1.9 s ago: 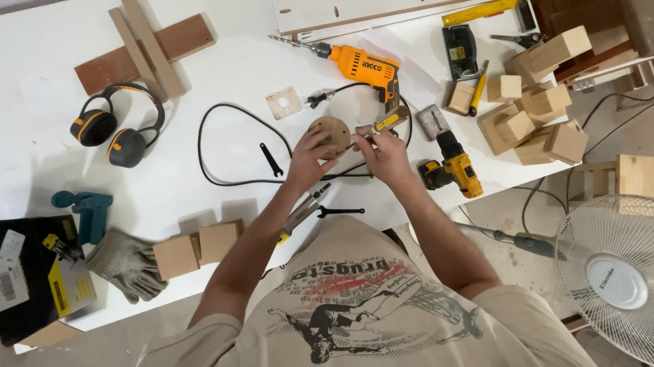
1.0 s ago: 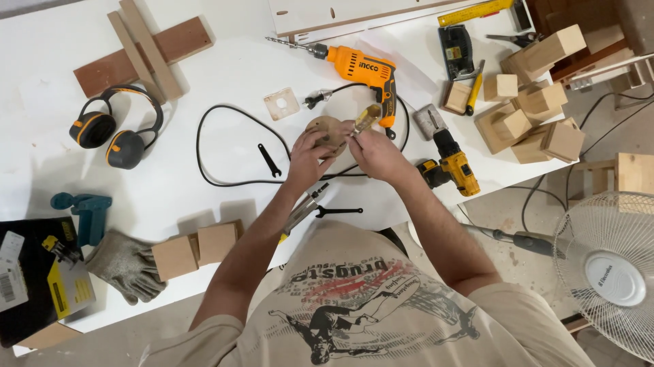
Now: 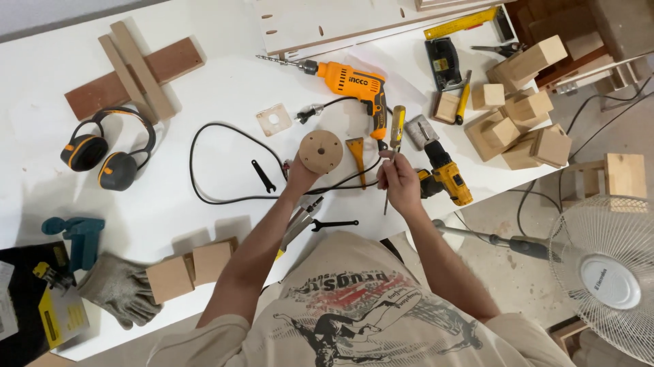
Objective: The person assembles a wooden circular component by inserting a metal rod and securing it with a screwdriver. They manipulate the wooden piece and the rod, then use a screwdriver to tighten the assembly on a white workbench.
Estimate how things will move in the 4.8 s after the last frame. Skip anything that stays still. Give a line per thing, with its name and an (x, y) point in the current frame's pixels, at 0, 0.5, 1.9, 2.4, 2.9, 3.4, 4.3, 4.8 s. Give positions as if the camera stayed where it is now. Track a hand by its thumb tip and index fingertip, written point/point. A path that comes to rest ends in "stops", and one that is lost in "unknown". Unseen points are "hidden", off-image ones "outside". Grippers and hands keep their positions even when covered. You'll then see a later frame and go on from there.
round wooden plate on router base: (320, 152) (315, 158) (310, 170) (309, 169) (282, 176) (284, 180) (301, 176) (302, 179)
long yellow-handled screwdriver: (393, 158) (391, 174) hidden hidden hidden (356, 205) hidden hidden
left hand: (328, 169)/(309, 144) (309, 149)/(308, 149) (316, 169)/(305, 139) (309, 165)/(301, 138) (280, 172)/(274, 159) (282, 177)/(275, 160) (292, 166)/(293, 149) (296, 169)/(296, 154)
right hand: (388, 162)/(380, 155) (383, 184)/(376, 181) (355, 193)/(359, 190) (355, 195)/(361, 193) (324, 164)/(321, 161) (324, 148)/(319, 143) (302, 187)/(300, 182) (301, 188)/(303, 181)

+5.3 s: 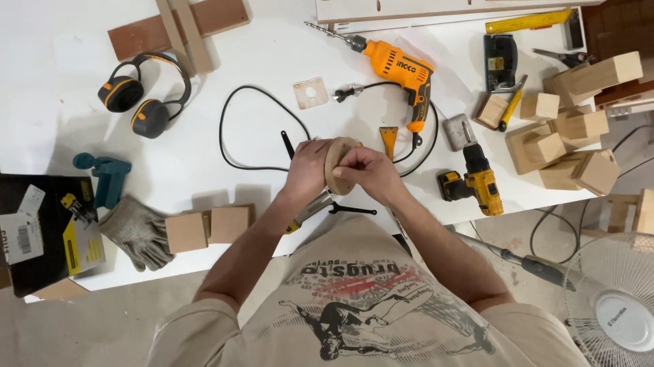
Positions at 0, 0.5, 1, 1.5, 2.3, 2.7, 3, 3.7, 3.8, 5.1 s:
round wooden plate on router base: (339, 166) (336, 178) (352, 220) (357, 225) stops
long yellow-handled screwdriver: hidden (374, 174) (436, 146) (464, 154) (470, 154) (462, 155) (463, 163) (441, 155) (442, 161) (452, 171)
left hand: (343, 157)/(341, 143) (330, 174)/(332, 152) (343, 217)/(357, 198) (355, 227)/(371, 192) (355, 225)/(369, 192) (355, 224)/(369, 194) (356, 226)/(369, 193) (358, 231)/(374, 199) (357, 228)/(374, 199) (357, 233)/(367, 200)
right hand: (336, 174)/(341, 170) (376, 199)/(388, 193) (428, 149)/(432, 141) (531, 130)/(499, 89) (547, 138)/(504, 104) (522, 131)/(493, 115) (551, 157)/(505, 99) (478, 111)/(533, 82) (528, 137)/(533, 91) (483, 176)/(487, 157)

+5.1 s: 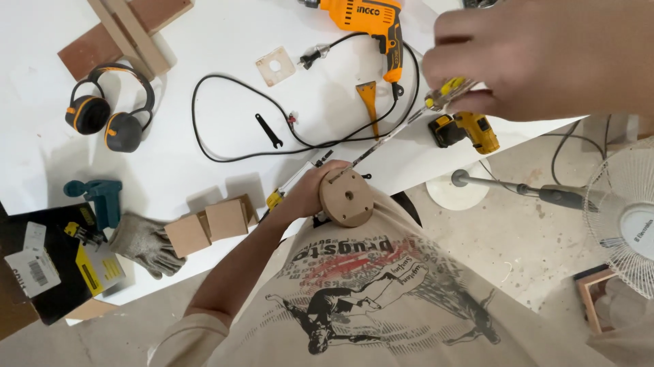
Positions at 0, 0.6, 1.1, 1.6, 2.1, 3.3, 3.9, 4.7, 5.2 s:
round wooden plate on router base: (346, 197) (350, 196) (353, 196) (357, 198) (353, 194) (365, 233) (371, 234) stops
long yellow-handled screwdriver: (421, 112) (426, 120) (432, 121) (437, 127) (464, 104) (495, 132) (501, 112) (505, 120) (502, 120)
left hand: (347, 200)/(350, 165) (349, 194)/(355, 166) (352, 194)/(358, 165) (355, 195)/(362, 166) (341, 187)/(356, 170) (374, 254)/(366, 219) (374, 253)/(369, 217) (379, 250)/(371, 215) (372, 256)/(368, 215)
right hand: (452, 109)/(451, 86) (438, 107)/(509, 91) (450, 107)/(515, 97) (456, 103)/(535, 101) (521, 91)/(517, 58) (517, 116)/(516, 112) (516, 101)/(518, 75) (518, 85)/(506, 98) (525, 81)/(516, 77)

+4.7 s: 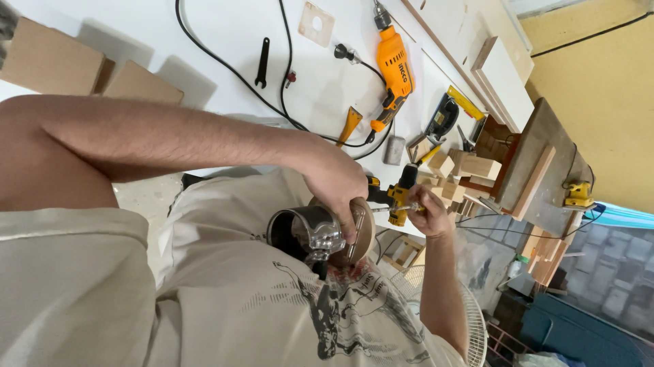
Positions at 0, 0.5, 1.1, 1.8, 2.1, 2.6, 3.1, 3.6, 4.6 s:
round wooden plate on router base: (345, 232) (344, 233) (347, 212) (333, 205) (320, 180) (331, 123) (325, 111) stops
long yellow-handled screwdriver: (403, 208) (408, 207) (439, 234) (368, 237) (456, 203) (419, 110) (395, 94) (414, 86) (399, 89)
left hand: (354, 248)/(338, 214) (349, 250)/(336, 212) (346, 242)/(365, 170) (346, 192)/(343, 177) (338, 176)/(324, 163) (343, 120)/(335, 107) (342, 111)/(333, 102) stops
right hand: (426, 194)/(412, 195) (436, 196)/(433, 190) (483, 256)/(493, 234) (405, 265)/(401, 263) (480, 220)/(481, 214) (460, 123)/(441, 117) (440, 105)/(424, 106) (437, 84)/(453, 100) (432, 93)/(432, 100)

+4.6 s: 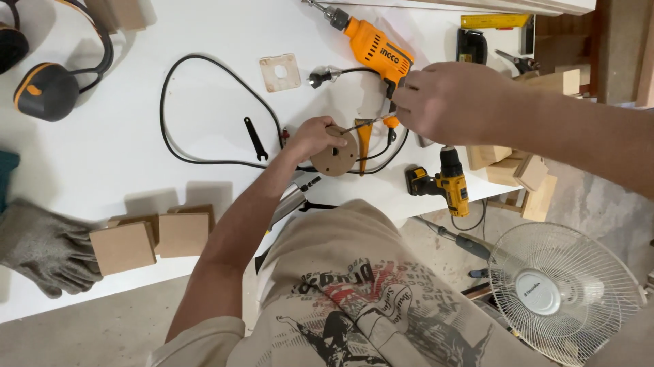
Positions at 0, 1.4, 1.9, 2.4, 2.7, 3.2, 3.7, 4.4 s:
long yellow-handled screwdriver: (380, 119) (378, 130) (383, 132) (378, 126) (384, 132) (380, 138) (381, 123) (390, 122)
right hand: (417, 105)/(421, 111) (416, 127)/(412, 129) (412, 132)/(412, 133) (416, 119)/(410, 120) (415, 137)/(398, 112) (410, 134)/(410, 135) (419, 126)/(402, 118) (411, 111)/(426, 104)

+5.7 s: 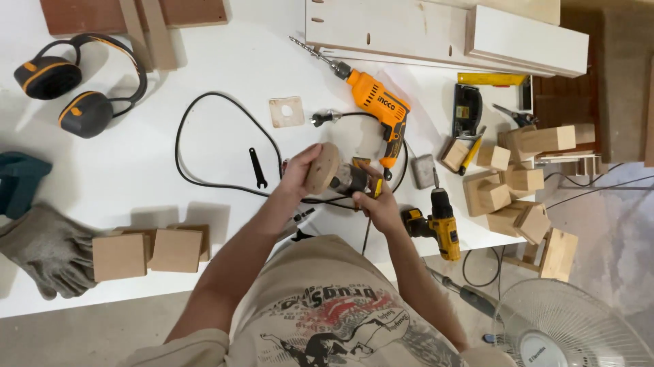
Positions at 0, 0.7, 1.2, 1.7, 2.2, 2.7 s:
round wooden plate on router base: (329, 171) (325, 172) (343, 174) (339, 183) (334, 183) (325, 175)
long yellow-handled screwdriver: (371, 209) (357, 177) (373, 203) (379, 213) (371, 213) (434, 200)
left hand: (320, 146)/(327, 148) (313, 147)/(324, 152) (329, 177)/(324, 153) (327, 173)/(326, 165) (324, 187)/(319, 164) (321, 169)/(313, 161)
right hand: (350, 192)/(360, 164) (329, 183)/(353, 162) (366, 190)/(366, 169) (373, 184)/(367, 179) (356, 190)/(356, 187) (463, 197)/(475, 178)

